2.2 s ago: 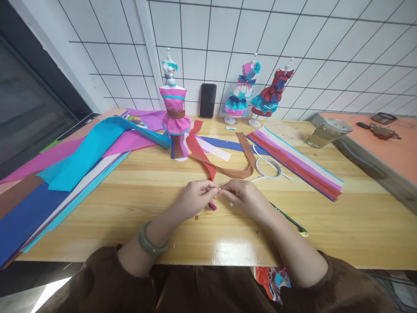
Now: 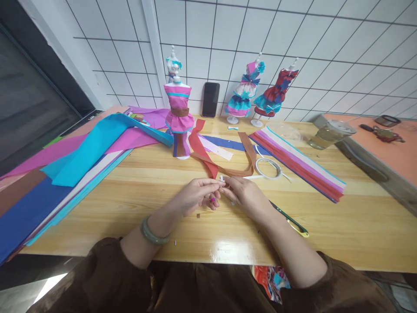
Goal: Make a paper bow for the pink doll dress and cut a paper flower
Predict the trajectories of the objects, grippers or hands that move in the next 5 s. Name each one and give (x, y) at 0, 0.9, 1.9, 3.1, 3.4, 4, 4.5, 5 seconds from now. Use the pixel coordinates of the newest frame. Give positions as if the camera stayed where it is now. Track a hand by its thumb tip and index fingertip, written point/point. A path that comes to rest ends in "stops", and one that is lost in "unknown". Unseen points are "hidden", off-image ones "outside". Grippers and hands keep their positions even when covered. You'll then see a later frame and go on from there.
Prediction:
black and yellow scissors: (289, 219) (289, 219) (289, 219) (289, 219) (289, 219) (272, 209) (263, 220) (248, 218)
small pink and blue paper bow: (213, 201) (210, 208) (211, 206) (213, 206) (214, 209) (213, 210) stops
tiny brown paper band: (221, 183) (222, 189) (223, 190) (225, 191) (226, 194) (227, 195) (227, 195) (228, 199)
left hand: (220, 186)/(226, 186) (223, 192)/(221, 199) (223, 192)/(226, 195) (227, 196)/(230, 196) (227, 200)/(228, 204) (227, 202)/(229, 203) stops
right hand: (221, 190)/(223, 187) (225, 186)/(224, 191) (227, 182)/(229, 191) (229, 180)/(228, 191) (228, 182)/(231, 193) (280, 218)/(275, 213) (260, 211)/(252, 215) (244, 204)/(235, 219)

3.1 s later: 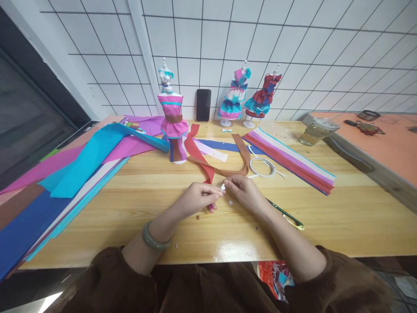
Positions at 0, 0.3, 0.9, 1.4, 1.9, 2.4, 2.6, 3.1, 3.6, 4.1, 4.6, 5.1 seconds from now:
black and yellow scissors: (285, 214) (285, 214) (268, 204) (258, 214) (243, 214) (243, 214) (243, 213) (242, 215) (241, 214) (237, 210) (233, 206) (226, 202)
small pink and blue paper bow: (211, 207) (212, 209) (212, 211) (212, 211) (212, 213) (212, 213) (212, 214) (212, 216) (212, 217) (211, 217) (203, 205) (203, 205)
tiny brown paper band: (222, 191) (223, 194) (224, 195) (223, 195) (225, 198) (225, 199) (225, 199) (226, 200) (226, 202) (225, 202) (217, 186) (218, 182)
left hand: (223, 196)/(227, 196) (224, 200)/(225, 203) (224, 201)/(226, 203) (225, 201)/(225, 202) (225, 203)/(226, 204) (226, 203)/(225, 205) (226, 203)/(226, 205) (226, 205)/(227, 207) (227, 207)/(227, 209) (226, 207)/(226, 209) (215, 187)/(216, 190) (214, 186)/(219, 184)
right hand: (225, 181)/(225, 191) (225, 183)/(228, 193) (277, 214)/(271, 209) (256, 207)/(249, 213) (241, 202)/(233, 218) (241, 202)/(233, 218) (241, 201)/(232, 217) (242, 204)/(233, 218) (241, 205)/(234, 219) (239, 203)/(234, 218) (236, 209)/(233, 212) (231, 200)/(233, 198)

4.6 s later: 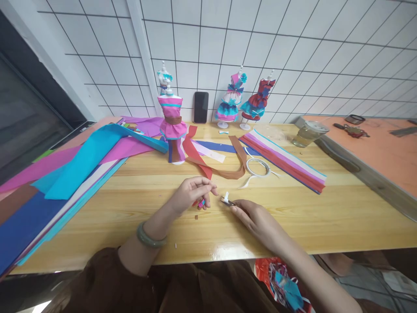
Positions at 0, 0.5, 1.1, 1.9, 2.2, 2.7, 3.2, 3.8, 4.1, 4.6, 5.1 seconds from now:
small pink and blue paper bow: (202, 204) (202, 204) (204, 206) (206, 198) (208, 192) (219, 185) (220, 183) (220, 183) (220, 179) (218, 187) (220, 186)
left hand: (213, 187)/(215, 190) (213, 185)/(217, 184) (215, 188)/(219, 190) (206, 174)/(213, 174) (200, 171)/(209, 171) (212, 181)/(215, 177) (216, 186)/(214, 185) (216, 185)/(216, 185) (213, 184)/(212, 182) (213, 187)/(212, 186) (218, 190)/(215, 188)
right hand: (233, 208)/(230, 211) (229, 200)/(230, 198) (220, 182)/(220, 187) (230, 181)/(222, 169) (211, 200)/(219, 165) (219, 183)/(229, 157) (221, 179)/(226, 160) (219, 182)/(224, 160) (224, 181)/(229, 157) (220, 189)/(223, 161) (221, 185)/(225, 160)

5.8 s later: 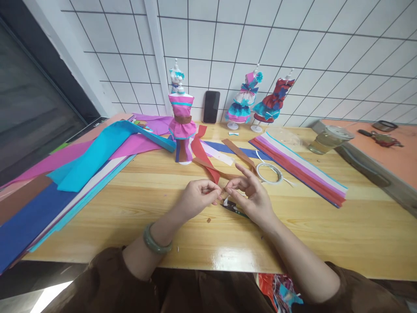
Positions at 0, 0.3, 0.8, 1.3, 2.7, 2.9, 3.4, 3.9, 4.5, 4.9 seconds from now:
left hand: (222, 191)/(222, 193) (222, 191)/(223, 193) (223, 193)/(222, 193) (224, 193)/(219, 190) (223, 192)/(224, 188) (221, 188)/(221, 187) (222, 188)/(219, 189) (223, 191)/(219, 184) stops
right hand: (230, 190)/(236, 164) (230, 189)/(236, 164) (229, 189)/(235, 165) (230, 187)/(238, 163) (228, 189)/(233, 165) (227, 189)/(232, 166) (226, 191)/(230, 168) (228, 189)/(229, 169) (228, 192)/(235, 166) (228, 196)/(231, 170)

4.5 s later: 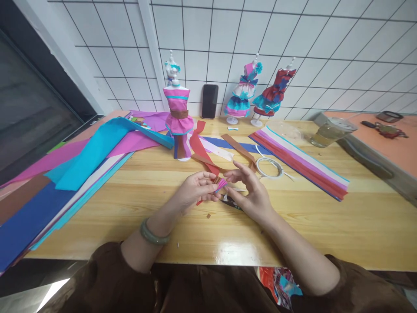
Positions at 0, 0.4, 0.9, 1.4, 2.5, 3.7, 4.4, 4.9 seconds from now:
small pink and blue paper bow: (222, 184) (222, 187) (221, 190) (219, 190) (217, 192) (220, 192) (217, 195) (217, 194)
right hand: (227, 188)/(233, 161) (227, 191)/(229, 166) (226, 194)/(226, 168) stops

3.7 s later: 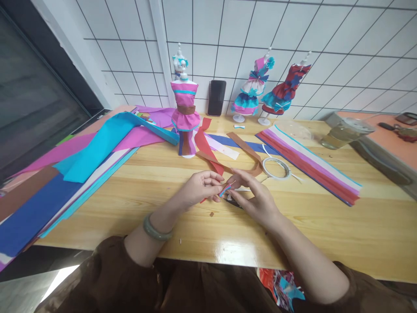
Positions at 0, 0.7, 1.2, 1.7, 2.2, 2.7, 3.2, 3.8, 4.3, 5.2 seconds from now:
left hand: (225, 188)/(224, 182) (225, 189)/(224, 179) (224, 188)/(223, 178) (223, 182)/(221, 176) (221, 185)/(221, 174) (228, 191)/(225, 175) (226, 188)/(225, 174) (223, 185)/(224, 175) (228, 190)/(226, 173) (224, 186)/(230, 184)

